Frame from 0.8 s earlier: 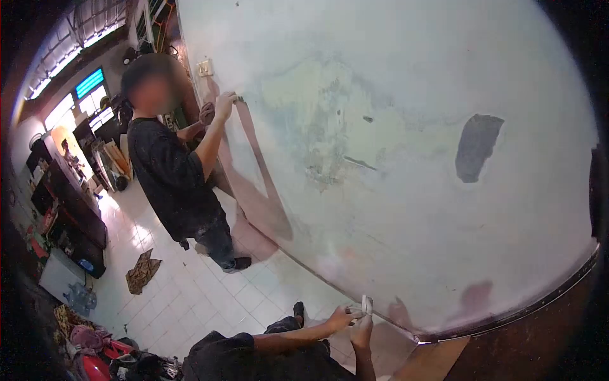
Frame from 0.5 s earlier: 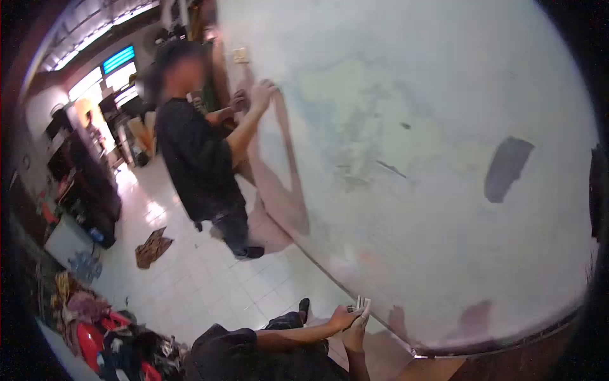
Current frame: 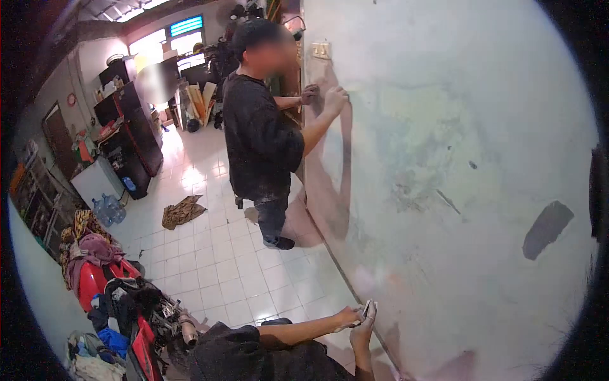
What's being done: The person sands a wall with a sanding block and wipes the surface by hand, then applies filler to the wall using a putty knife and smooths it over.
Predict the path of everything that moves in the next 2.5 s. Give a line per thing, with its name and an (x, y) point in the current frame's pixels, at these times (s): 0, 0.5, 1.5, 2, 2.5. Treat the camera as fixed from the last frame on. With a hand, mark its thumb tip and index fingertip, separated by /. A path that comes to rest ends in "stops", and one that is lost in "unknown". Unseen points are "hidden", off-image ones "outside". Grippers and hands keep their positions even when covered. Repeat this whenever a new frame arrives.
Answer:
white dusty sanding block: (368, 310) (332, 309) (306, 333) (357, 324) (396, 329)
small folded sandpaper piece: (358, 316) (317, 319) (300, 333) (344, 325) (370, 323)
left hand: (365, 319)/(368, 315) (326, 320)/(334, 309) (306, 339)/(311, 336) (351, 330)/(353, 328) (368, 316)/(372, 321)
right hand: (359, 318)/(372, 302) (324, 322)/(328, 301) (298, 347)/(306, 324) (350, 337)/(351, 317) (387, 343)/(396, 322)

